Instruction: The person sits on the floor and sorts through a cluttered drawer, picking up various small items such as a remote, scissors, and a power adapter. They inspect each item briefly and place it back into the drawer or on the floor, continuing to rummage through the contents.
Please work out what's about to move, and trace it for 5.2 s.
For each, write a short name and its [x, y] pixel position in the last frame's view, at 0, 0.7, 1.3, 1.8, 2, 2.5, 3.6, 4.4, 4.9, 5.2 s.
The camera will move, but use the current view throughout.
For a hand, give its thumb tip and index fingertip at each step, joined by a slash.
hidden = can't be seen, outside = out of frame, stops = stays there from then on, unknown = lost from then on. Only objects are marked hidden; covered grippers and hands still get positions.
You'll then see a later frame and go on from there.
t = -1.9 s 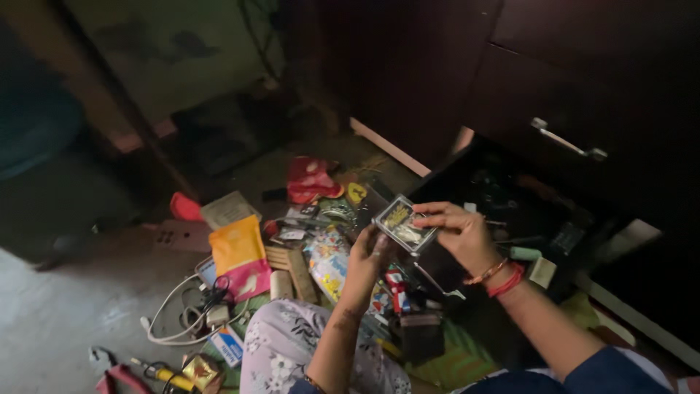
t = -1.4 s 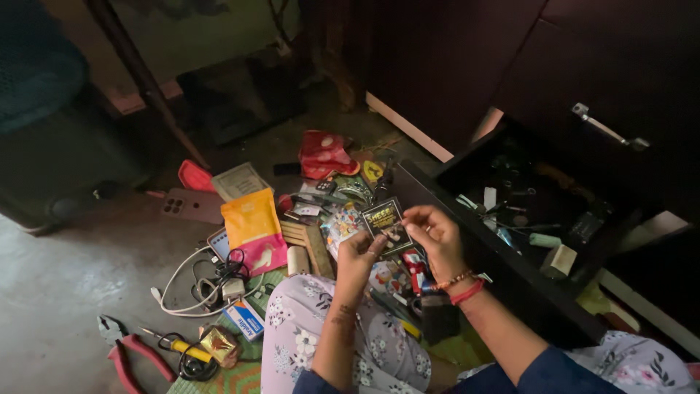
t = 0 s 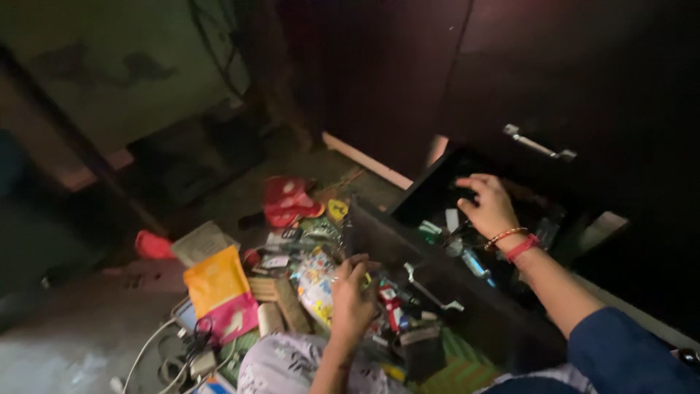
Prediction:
bunch of green-handled screwdrivers: [430, 231] hidden hidden [439, 231] [446, 209] [444, 209] [368, 217] [342, 291] [339, 281] [337, 275]
left hand: [371, 279]/[374, 265] [416, 208]/[417, 197] [410, 209]/[418, 195] [411, 206]/[419, 200] [411, 208]/[418, 201] [408, 208]/[414, 200] [298, 304]/[304, 287] [322, 289]/[319, 280] [365, 267]/[373, 255] [410, 231]/[422, 226]
right hand: [460, 202]/[459, 181] [447, 249]/[440, 238] [442, 249]/[442, 243] [453, 241]/[456, 234] [465, 223]/[463, 209] [470, 206]/[461, 203] [386, 240]/[376, 228] [365, 287]/[348, 264] [455, 220]/[450, 208] [464, 257]/[456, 247]

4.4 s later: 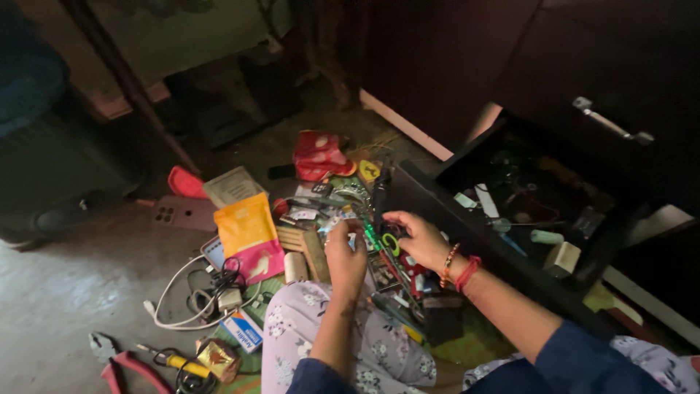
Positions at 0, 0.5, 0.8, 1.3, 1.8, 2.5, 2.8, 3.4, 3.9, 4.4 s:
bunch of green-handled screwdrivers: [375, 241] [369, 230] [365, 224] stops
small clear bottle: hidden hidden hidden [525, 183] [524, 186] outside outside hidden hidden hidden
left hand: [359, 236]/[357, 227] [409, 219]/[420, 208] [458, 189]/[470, 185] [456, 190]/[464, 189] [460, 189]/[467, 188] [636, 316]/[644, 306] [630, 312]/[640, 301] [650, 320]/[655, 304] [476, 186]/[475, 174] [457, 176]/[452, 161]
right hand: [399, 240]/[385, 216] [500, 185]/[497, 173] [501, 226]/[494, 214] [526, 202]/[515, 194] [522, 183]/[514, 178] outside outside outside [695, 238]/[684, 222] [492, 185]/[479, 174]

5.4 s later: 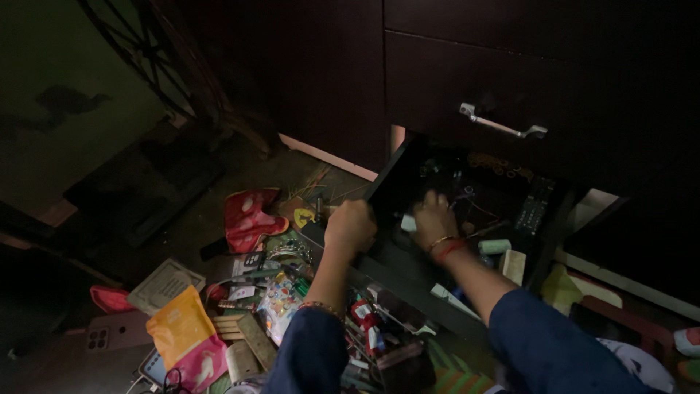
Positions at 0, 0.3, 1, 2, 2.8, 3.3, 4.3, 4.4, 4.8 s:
small white paper packets: [409, 223] [387, 211] [393, 208] [316, 327] hidden hidden [329, 357] stops
small blue bottle with blue cap: [457, 292] [457, 292] [457, 292] [457, 292] [457, 292] [457, 292] [525, 227] [580, 244] outside
left hand: [367, 218]/[365, 218] [367, 217]/[365, 216] [369, 212]/[370, 204] [269, 321]/[259, 309] [328, 297]/[329, 276] [397, 234]/[399, 227] [465, 271]/[458, 220] [506, 296]/[504, 243] [561, 356]/[561, 304]
right hand: [411, 232]/[416, 213] [391, 220]/[390, 204] [401, 217]/[396, 204] [324, 339]/[320, 329] [424, 223]/[410, 213] [481, 275]/[456, 253] [510, 226]/[514, 199] [554, 242]/[564, 212] outside

